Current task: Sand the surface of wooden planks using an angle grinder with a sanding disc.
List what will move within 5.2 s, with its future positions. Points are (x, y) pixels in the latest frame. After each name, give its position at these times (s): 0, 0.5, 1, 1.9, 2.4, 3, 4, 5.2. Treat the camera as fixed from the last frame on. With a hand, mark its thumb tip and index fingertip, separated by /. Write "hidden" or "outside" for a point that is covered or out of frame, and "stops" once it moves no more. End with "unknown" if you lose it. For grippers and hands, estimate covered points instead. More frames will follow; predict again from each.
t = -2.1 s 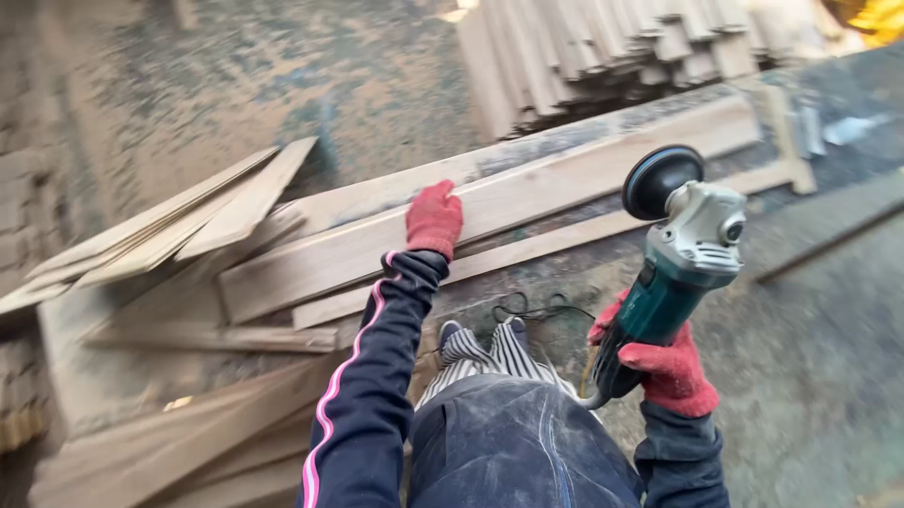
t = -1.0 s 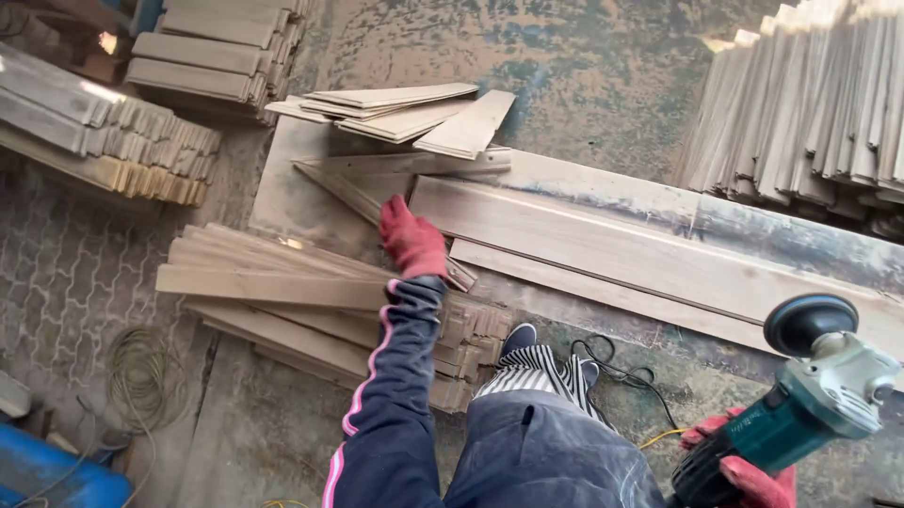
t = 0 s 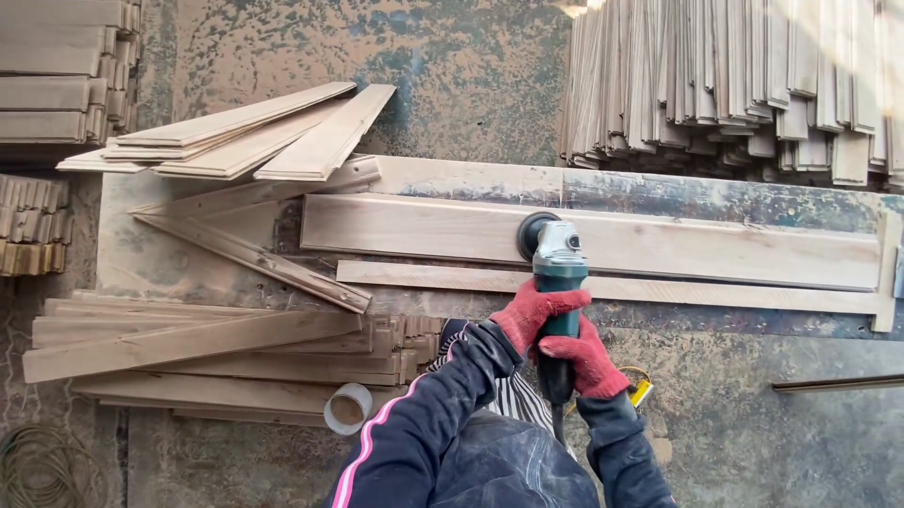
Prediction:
teal angle grinder with sanding disc: (559, 279) (541, 258) (496, 247) (482, 245) (495, 239) (637, 255) (487, 260) (529, 271)
left hand: (581, 295)/(567, 281) (563, 271)/(552, 263) (519, 252)/(512, 246) (506, 247)/(496, 245) (518, 243)/(506, 238) (663, 268)/(645, 258) (507, 263)/(497, 259) (545, 273)/(538, 273)
right hand: (537, 350)/(545, 318) (515, 312)/(526, 292) (470, 293)/(480, 273) (466, 296)/(471, 275) (478, 290)/(481, 265) (615, 299)/(614, 290) (475, 314)/(480, 293) (511, 327)/(515, 306)

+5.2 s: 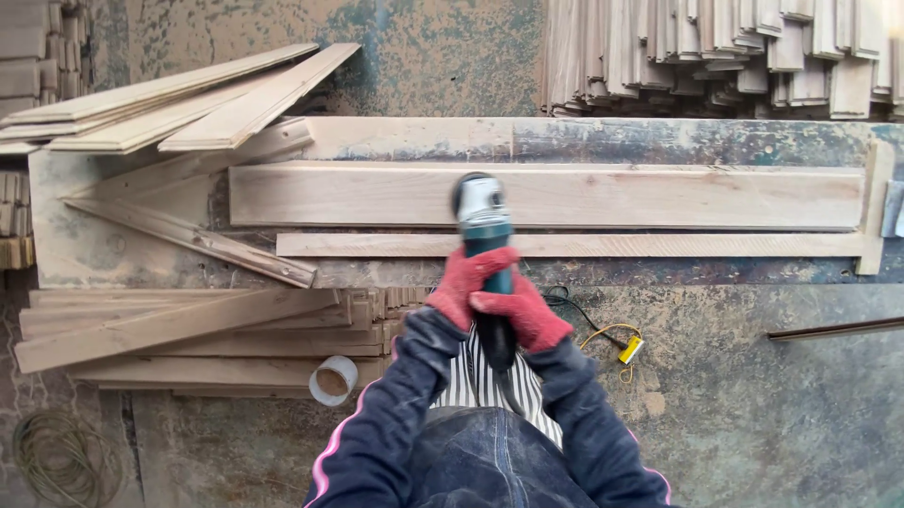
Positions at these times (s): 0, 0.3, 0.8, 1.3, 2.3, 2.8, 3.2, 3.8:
teal angle grinder with sanding disc: (487, 240) (495, 242) (458, 245) (530, 248) (512, 248) (585, 253) (593, 242) (579, 242)
left hand: (507, 241)/(502, 241) (520, 246)/(510, 242) (485, 251)/(476, 246) (556, 258)/(545, 250) (539, 256)/(525, 248) (612, 268)/(593, 256) (620, 257)/(599, 247) (602, 255)/(585, 244)
right hand: (460, 300)/(470, 278) (470, 304)/(483, 279) (438, 307)/(448, 286) (501, 307)/(510, 291) (490, 305)/(498, 287) (560, 308)/(566, 292) (571, 297)/(575, 288) (551, 298)/(556, 286)

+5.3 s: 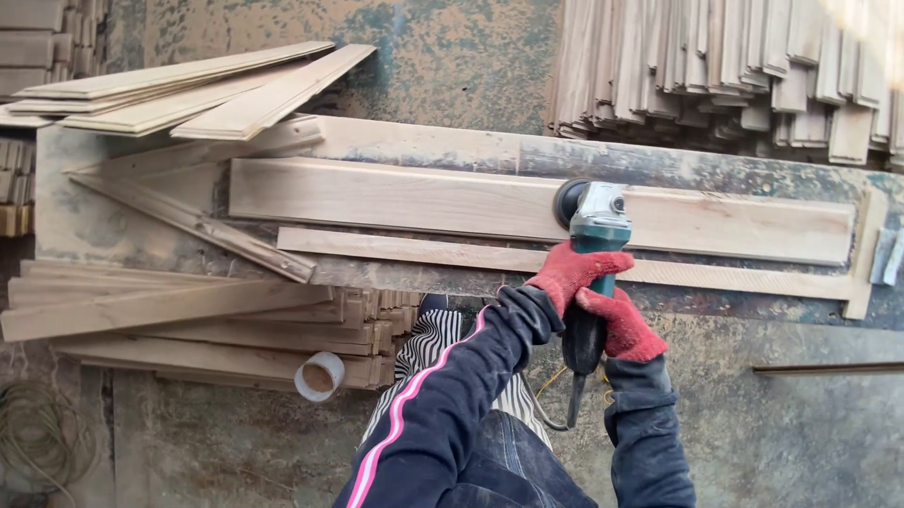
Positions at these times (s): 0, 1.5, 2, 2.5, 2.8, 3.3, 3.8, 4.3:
teal angle grinder with sanding disc: (597, 243) (503, 236) (399, 237) (416, 240) (416, 237) (558, 260) (397, 239) (374, 224)
left hand: (622, 259)/(607, 248) (531, 246)/(522, 236) (429, 238)/(423, 236) (445, 244)/(437, 241) (443, 237)/(436, 236) (581, 273)/(567, 260) (427, 240)/(420, 237) (406, 225)/(401, 222)
right hand: (572, 294)/(576, 288) (483, 293)/(488, 282) (382, 299)/(397, 283) (401, 301)/(412, 282) (400, 300)/(413, 281) (533, 313)/(541, 301) (370, 303)/(383, 288) (354, 286)/(366, 270)

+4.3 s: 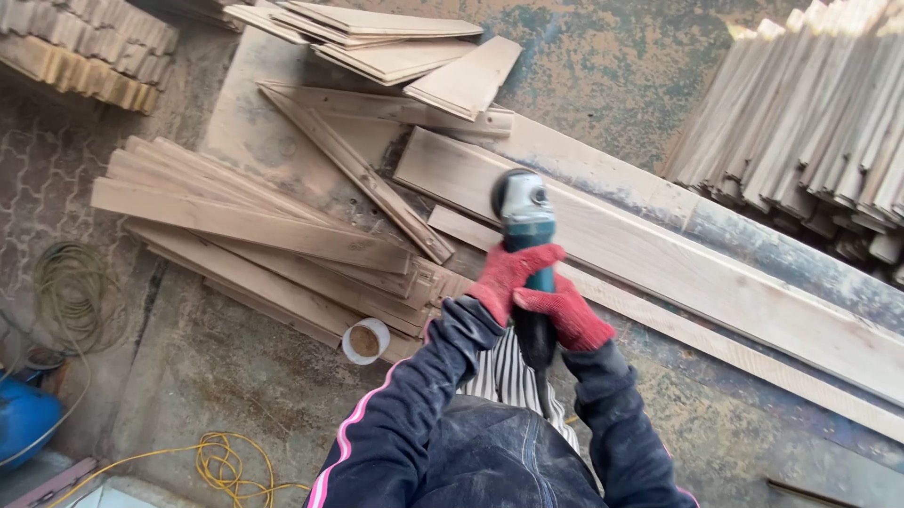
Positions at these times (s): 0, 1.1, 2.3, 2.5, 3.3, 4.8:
teal angle grinder with sanding disc: (528, 238) (443, 196) (623, 294) (596, 298) outside outside
long wide pale wooden plank: (650, 262) (650, 262) (650, 262) (650, 262) (641, 294) (888, 109)
left hand: (552, 249)/(540, 241) (467, 205)/(463, 202) (640, 308)/(623, 295) (634, 299)/(579, 279) (679, 377)/(727, 306) outside
right hand: (505, 294)/(512, 280) (418, 248)/(433, 235) (605, 353)/(605, 340) (592, 360)/(593, 339) outside outside

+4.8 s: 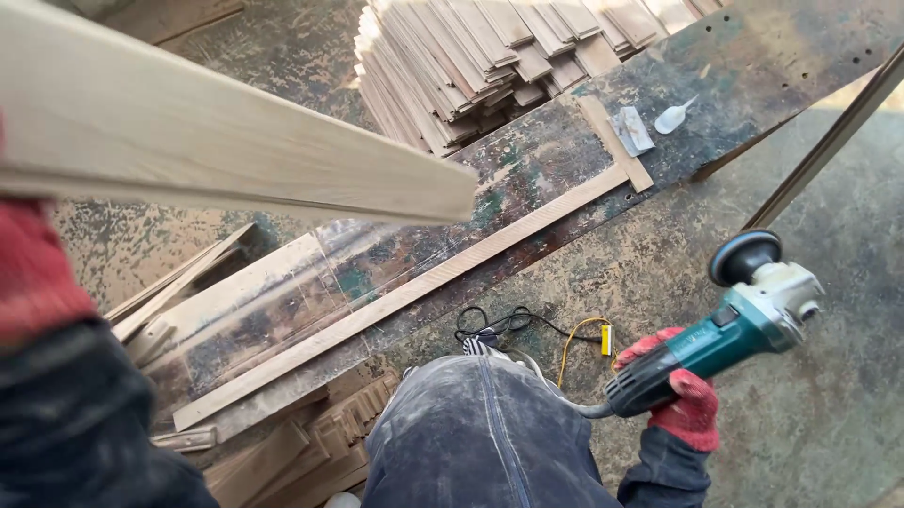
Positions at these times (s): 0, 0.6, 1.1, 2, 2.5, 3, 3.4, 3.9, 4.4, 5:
teal angle grinder with sanding disc: (727, 336) (660, 276) (680, 268) hidden hidden hidden (292, 345) (196, 375) (187, 380) (147, 407)
long wide pale wooden plank: (184, 134) (329, 321) (324, 277) (380, 238) (327, 267) stops
left hand: outside/(10, 135) (313, 327)/(326, 336) (316, 284)/(328, 303) (364, 250)/(336, 229) (215, 321)/(214, 311) (124, 430)/(120, 430) (132, 452)/(120, 462) (238, 366)/(235, 353) (206, 379)/(214, 371) (177, 395)/(188, 387)
right hand: (677, 383)/(664, 333) (635, 319)/(613, 283) (653, 317)/(632, 281) (611, 244)/(570, 221) unknown

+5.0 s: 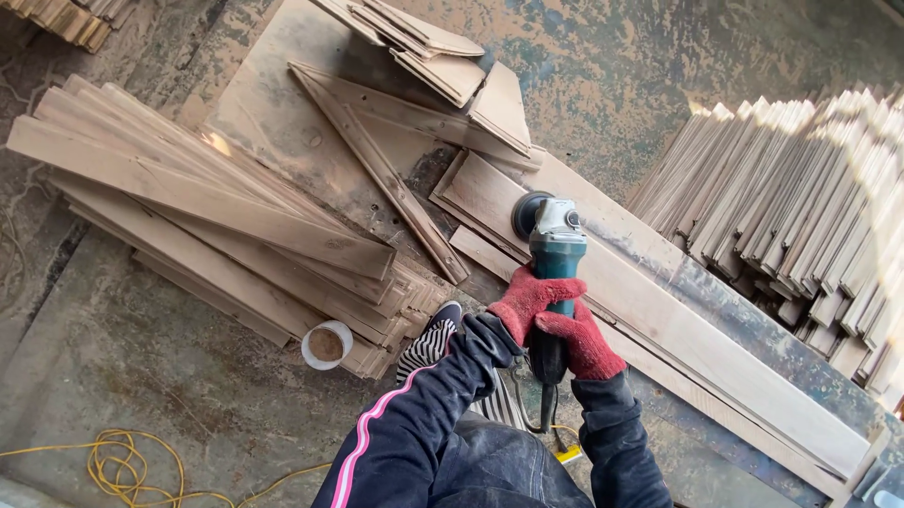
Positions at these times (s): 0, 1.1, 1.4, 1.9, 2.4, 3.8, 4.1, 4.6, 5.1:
teal angle grinder with sanding disc: (557, 260) (618, 293) (698, 356) (698, 354) (551, 261) (501, 215) (548, 254) (642, 313) (503, 211)
left hand: (570, 281)/(562, 273) (630, 318)/(615, 307) (712, 386)/(693, 364) (708, 380)/(689, 359) (569, 278)/(557, 268) (523, 233)/(515, 227) (570, 274)/(560, 264) (649, 336)/(638, 318) (525, 228)/(514, 224)
right hand: (525, 325)/(533, 302) (588, 359)/(594, 338) (665, 407)/(667, 390) (667, 403)/(670, 389) (526, 327)/(534, 311) (476, 283)/(482, 270) (520, 318)/(524, 302) (604, 356)/(605, 346) (479, 279)/(487, 263)

